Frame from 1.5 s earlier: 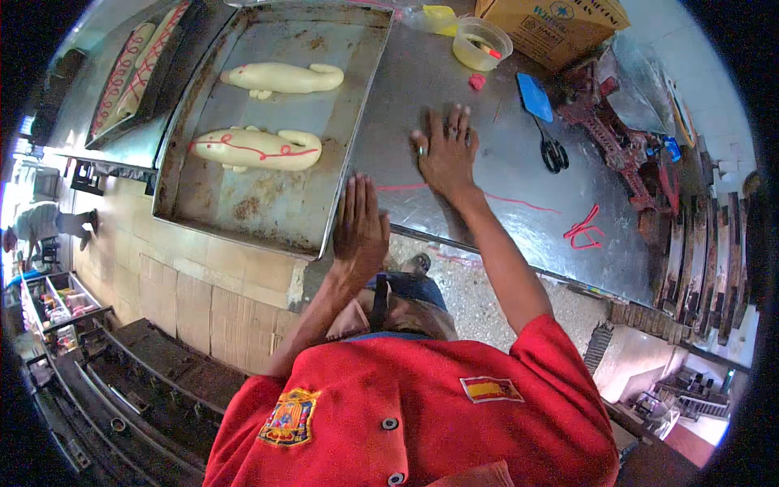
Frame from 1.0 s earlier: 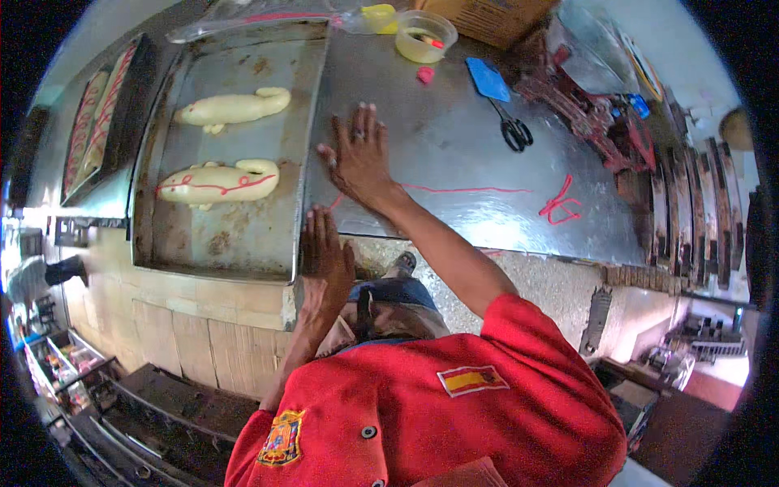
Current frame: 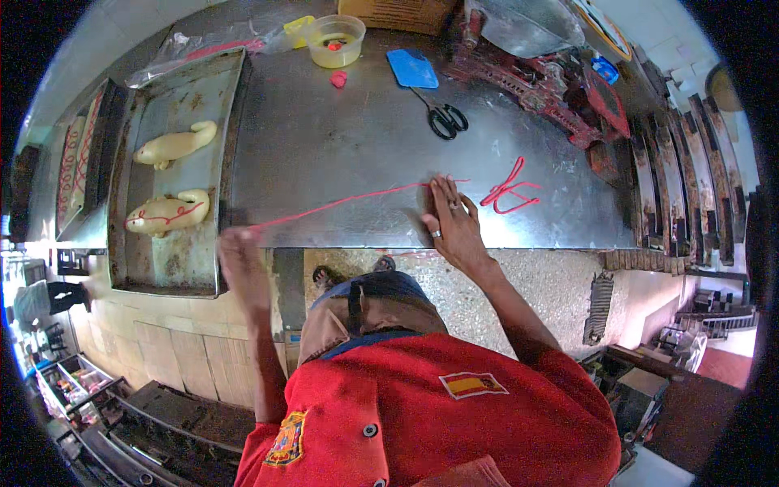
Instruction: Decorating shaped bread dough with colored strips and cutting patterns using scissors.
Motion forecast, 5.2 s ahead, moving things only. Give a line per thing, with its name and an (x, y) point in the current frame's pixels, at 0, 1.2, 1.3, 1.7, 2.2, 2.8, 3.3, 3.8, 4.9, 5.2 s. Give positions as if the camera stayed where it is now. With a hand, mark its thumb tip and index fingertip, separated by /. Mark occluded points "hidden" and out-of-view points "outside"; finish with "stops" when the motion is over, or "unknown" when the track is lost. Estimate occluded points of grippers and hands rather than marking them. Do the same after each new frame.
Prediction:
long thin red dough strip: (355, 197) (320, 216) (320, 217) (313, 225) (301, 195) (321, 216) (335, 201) (383, 181) (394, 180) (392, 182)
left hand: (237, 237)/(238, 233) (198, 238)/(197, 224) (195, 241)/(194, 224) (177, 236)/(180, 220) (138, 241)/(138, 227) (142, 262)/(145, 247) (186, 174)/(189, 143) (295, 220)/(293, 202) (337, 230)/(321, 202) (332, 235)/(311, 208)
right hand: (421, 216)/(433, 181) (378, 199)/(393, 165) (356, 172)/(372, 140) (361, 171)/(372, 139) (398, 231)/(402, 189) (410, 215)/(429, 171) (373, 220)/(362, 197) (451, 168)/(447, 160) (350, 239)/(349, 195) (355, 240)/(355, 195)

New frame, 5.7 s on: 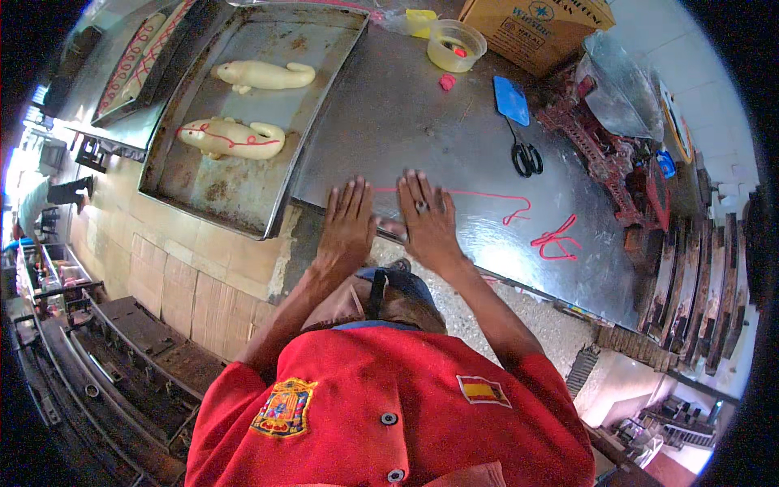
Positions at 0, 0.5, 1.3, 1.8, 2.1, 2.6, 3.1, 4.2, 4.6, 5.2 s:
long thin red dough strip: (458, 192) (456, 192) (441, 182) (429, 196) (402, 192) (373, 186) (385, 180) (542, 208) (225, 148) (174, 171)
metal baking tray with two crocodile-shaped doughs: (248, 108) (248, 108) (248, 108) (248, 108) (248, 108) (248, 108) (248, 108) (248, 108) (248, 108) (310, 120)
left hand: (373, 220)/(365, 186) (351, 218)/(348, 186) (325, 163)/(324, 159) (229, 126)/(222, 110) (217, 146)/(208, 132) (205, 158)/(202, 142) (216, 145)/(222, 131) (448, 221)/(447, 250) (168, 171)/(182, 185) (147, 188)/(160, 187)
right hand: (393, 227)/(407, 182) (384, 222)/(405, 181) (451, 209)/(480, 181) (530, 222)/(549, 206) (475, 170)/(499, 150) (451, 172)/(478, 147) (419, 149)/(443, 129) (688, 128)/(669, 114) (334, 143)/(340, 140) (391, 199)/(393, 193)

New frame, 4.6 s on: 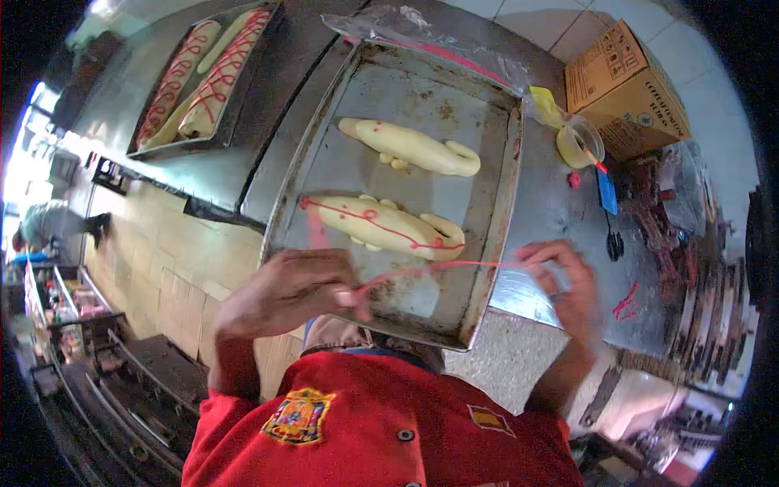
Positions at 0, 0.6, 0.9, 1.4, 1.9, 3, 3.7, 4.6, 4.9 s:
long thin red dough strip: (420, 269) (375, 309) (299, 234) (281, 134) (311, 153) (359, 147) (369, 155) (343, 159) (368, 164)
metal baking tray with two crocodile-shaped doughs: (398, 185) (424, 193) stops
left hand: (361, 306)/(362, 311) (319, 324)/(333, 319) (284, 241)/(295, 234) (222, 105)/(235, 100) (265, 119)/(274, 117) (314, 194)/(331, 193) (292, 194)/(306, 191) (251, 185)/(271, 183) (263, 183)/(283, 181)
right hand: (534, 274)/(533, 267) (517, 287)/(519, 282) (497, 227)/(501, 221) (373, 153)/(377, 148) (378, 169)/(377, 149) (366, 94)/(361, 113) (387, 124)/(380, 147) (387, 131)/(384, 147) (407, 149)/(414, 159)

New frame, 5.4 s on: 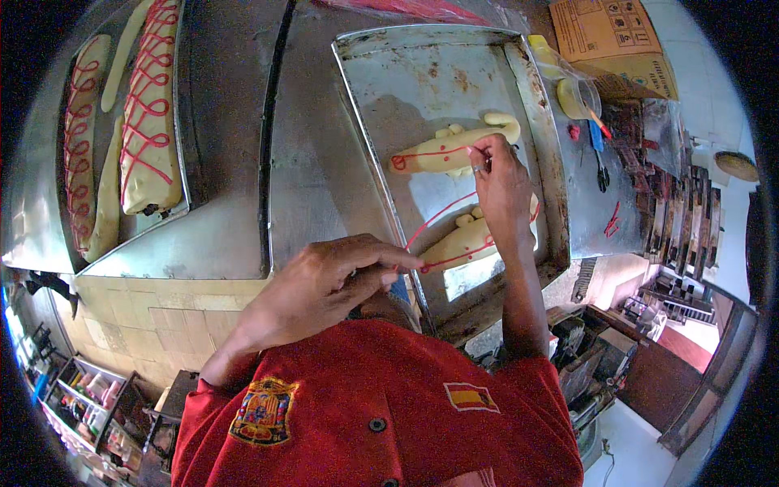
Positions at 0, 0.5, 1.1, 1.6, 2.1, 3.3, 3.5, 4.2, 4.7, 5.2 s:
long thin red dough strip: (463, 198) (464, 181) (538, 143) (540, 140) (510, 165) (496, 142) (499, 143) (433, 151) (427, 149) (479, 145)
left hand: (394, 279)/(413, 262) (464, 289)/(479, 279) (456, 174)/(454, 136) (459, 181)/(461, 136) (406, 188)/(410, 134) (482, 181)/(485, 147) (482, 179)/(487, 146) (488, 152)/(497, 130) (489, 152)/(497, 131) (397, 216)/(395, 164)
right hand: (471, 149)/(479, 148) (503, 207)/(475, 216) (642, 157)/(622, 142) (635, 120)/(602, 110) (589, 149)/(562, 162) (545, 150)/(541, 140) (534, 133)/(530, 127) (521, 138)/(520, 125) (528, 129)/(521, 120) (568, 189)/(566, 186)

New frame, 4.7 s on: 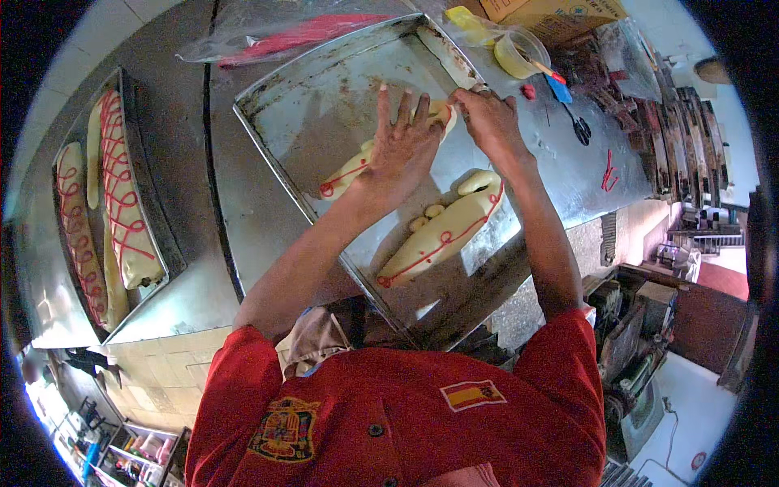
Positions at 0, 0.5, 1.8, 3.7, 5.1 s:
long thin red dough strip: (363, 164) (402, 145) (423, 134) (420, 159) (420, 159)
metal baking tray with two crocodile-shaped doughs: (405, 178) (417, 183) (445, 180) (455, 191) (455, 191)
black-handled scissors: (579, 127) (579, 127) (569, 124) (526, 333) (558, 295)
left hand: (431, 146)/(435, 121) (342, 239)/(316, 194) (382, 266)/(348, 254) unknown
right hand: (471, 108)/(461, 100) (539, 156)/(538, 154) (569, 125)/(566, 116) (537, 313)/(502, 318) (564, 309)/(546, 280)

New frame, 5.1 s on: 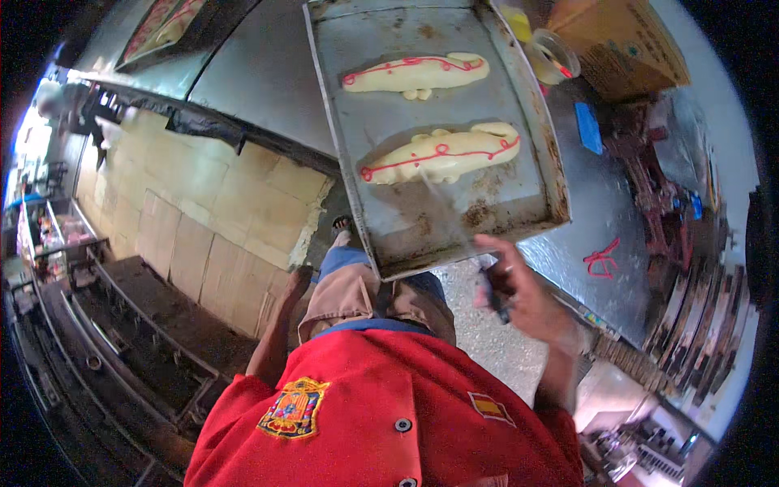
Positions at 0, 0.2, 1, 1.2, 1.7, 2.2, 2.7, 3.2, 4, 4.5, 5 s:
black-handled scissors: (475, 250) (489, 165) (436, 128) (440, 132) (470, 128) (517, 118) (541, 132) (562, 134) (570, 183) (514, 215) (544, 219)
right hand: (476, 299)/(474, 248) (530, 204)/(492, 152) (462, 134)/(442, 120) (471, 131)/(449, 124) (502, 130)/(474, 115) (548, 129)/(516, 112) (564, 142)/(539, 129) (579, 149)/(557, 131) (581, 206)/(551, 172) (532, 222)/(509, 213) (561, 230)/(529, 218)

